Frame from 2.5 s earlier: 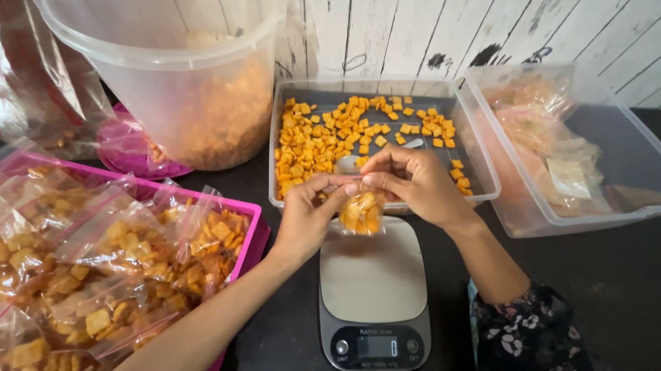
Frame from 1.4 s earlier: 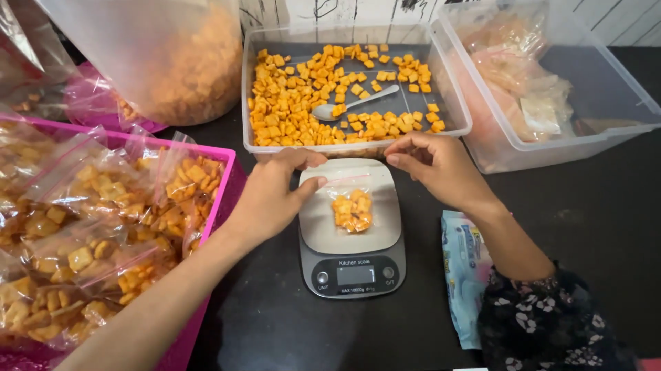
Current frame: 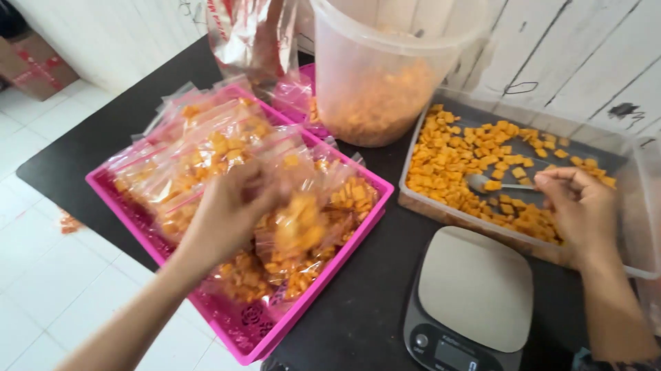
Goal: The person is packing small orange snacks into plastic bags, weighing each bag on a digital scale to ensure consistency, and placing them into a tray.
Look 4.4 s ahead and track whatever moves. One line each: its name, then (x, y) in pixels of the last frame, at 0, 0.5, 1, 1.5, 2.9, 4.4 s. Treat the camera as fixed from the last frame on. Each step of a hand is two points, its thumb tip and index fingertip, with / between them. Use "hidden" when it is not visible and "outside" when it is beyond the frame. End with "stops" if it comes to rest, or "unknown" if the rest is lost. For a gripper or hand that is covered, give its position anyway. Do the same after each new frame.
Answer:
small clear zip snack bag: hidden hidden hidden hidden (545, 157) (525, 179)
metal spoon: (504, 185) (502, 187) (543, 186) (543, 186) (543, 186) hidden
left hand: (288, 189)/(280, 203) (348, 237)/(349, 189) (500, 207)/(508, 150) (511, 204)/(497, 169) (519, 156)/(518, 156) (517, 175)/(507, 177)
right hand: (540, 178)/(542, 177) (530, 184)/(529, 185) outside outside outside (539, 175)/(551, 177)

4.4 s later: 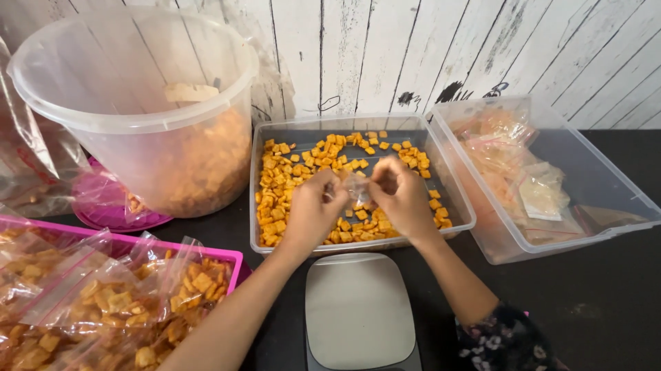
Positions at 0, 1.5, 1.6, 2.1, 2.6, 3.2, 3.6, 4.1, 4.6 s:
small clear zip snack bag: (354, 192) (318, 181) (315, 179) (333, 213) (324, 199) (321, 190) (320, 192) (326, 191) (320, 184)
metal spoon: hidden (348, 199) (355, 192) (421, 145) (391, 176) (385, 148) (378, 182) (376, 163) (385, 142)
left hand: (347, 191)/(341, 196) (333, 182)/(323, 160) (323, 180)/(321, 159) (337, 223)/(339, 205) (327, 211)/(323, 194) (335, 201)/(327, 181) (322, 196)/(323, 177) (344, 202)/(332, 174) (344, 192)/(329, 156)
right hand: (362, 184)/(371, 182) (386, 195)/(383, 189) (386, 182)/(380, 174) (414, 153)/(409, 152) (419, 151)/(416, 142) (428, 130)/(424, 119) (394, 159)/(390, 151) (400, 141)/(398, 134) (429, 133)/(426, 117)

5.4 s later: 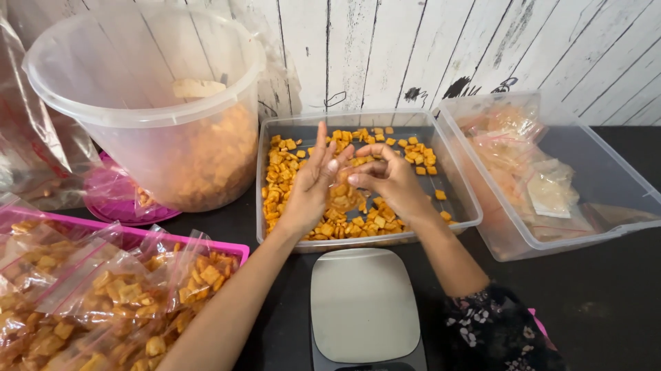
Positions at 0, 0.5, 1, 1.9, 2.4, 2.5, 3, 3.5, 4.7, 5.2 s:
small clear zip snack bag: (346, 185) (354, 187) (351, 222) (330, 178) (320, 173) (321, 174) (321, 172) (317, 178) (351, 250) (362, 309)
metal spoon: hidden hidden hidden (366, 188) (362, 187) (365, 172) (369, 148) (372, 166) hidden (375, 201)
left hand: (333, 161)/(318, 123) (352, 168)/(352, 161) (353, 199)/(354, 196) (337, 184)/(334, 175) (329, 173)/(326, 168) (326, 172)/(323, 167) (326, 172)/(322, 168) (328, 178)/(316, 164) (348, 239)/(348, 226) (334, 282)/(341, 259)
right hand: (349, 181)/(357, 152) (357, 175)/(358, 159) (359, 195)/(360, 192) (391, 188)/(389, 186) (388, 192)/(382, 190) (413, 178)/(392, 171) (404, 153)/(402, 151) (409, 165)/(400, 170) (359, 218)/(356, 215) (366, 266)/(365, 258)

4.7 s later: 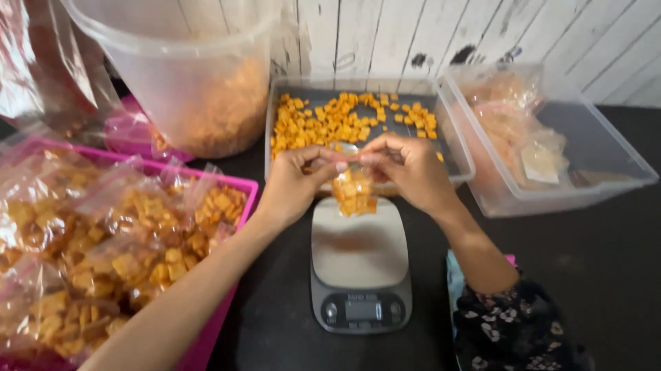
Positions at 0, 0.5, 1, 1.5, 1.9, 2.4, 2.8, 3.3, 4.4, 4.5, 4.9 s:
small clear zip snack bag: (353, 185) (359, 245) (359, 243) (359, 243) (360, 242) (322, 193) (265, 209) hidden hidden hidden hidden
small clear zip snack bag: hidden hidden hidden hidden hidden hidden hidden hidden (467, 110) (404, 121) (360, 129)
left hand: (351, 176)/(351, 165) (335, 221)/(343, 202) (331, 208)/(333, 193) (330, 211)/(332, 193) (342, 217)/(342, 197) (316, 184)/(318, 175) (241, 182)/(244, 185) (218, 202)/(179, 147) (374, 156)/(365, 124) (384, 154)/(365, 107) (354, 138)/(347, 115)
right hand: (362, 158)/(359, 156) (365, 208)/(365, 202) (393, 182)/(390, 181) (391, 184)/(388, 184) (381, 181)/(378, 178) (330, 177)/(333, 173) (300, 155)/(302, 159) (391, 80)/(392, 86) (487, 93)/(491, 85) (424, 107)/(422, 104) (383, 123)/(385, 125)

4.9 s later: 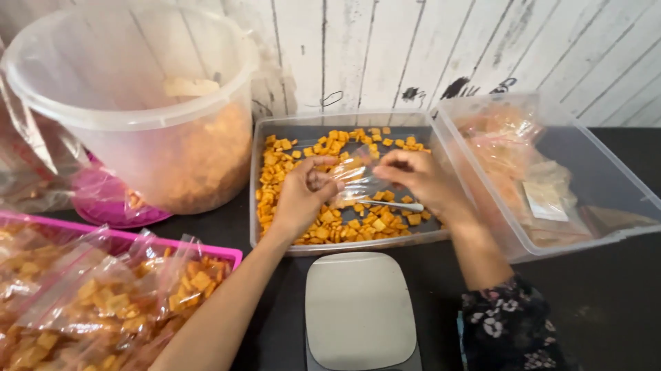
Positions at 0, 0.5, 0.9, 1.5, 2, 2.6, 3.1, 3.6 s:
small clear zip snack bag: (351, 177) (347, 165) (343, 182) (352, 188) (346, 188) (320, 178) (308, 173) (310, 171)
metal spoon: (380, 203) (380, 203) (380, 203) (380, 203) (380, 203) (364, 205) (370, 192) (386, 144)
left hand: (345, 187)/(336, 162) (349, 174)/(343, 163) (347, 173)/(352, 185) (346, 197)/(333, 204) (351, 197)/(353, 170) (324, 180)/(320, 147) (314, 174)/(311, 147) (313, 175)/(312, 146)
right hand: (376, 172)/(377, 173) (356, 171)/(366, 178) (345, 183)/(355, 191) (358, 184)/(351, 181) (345, 191)/(338, 181) (384, 210)/(387, 208) (394, 201)/(385, 181) (406, 145)/(398, 140)

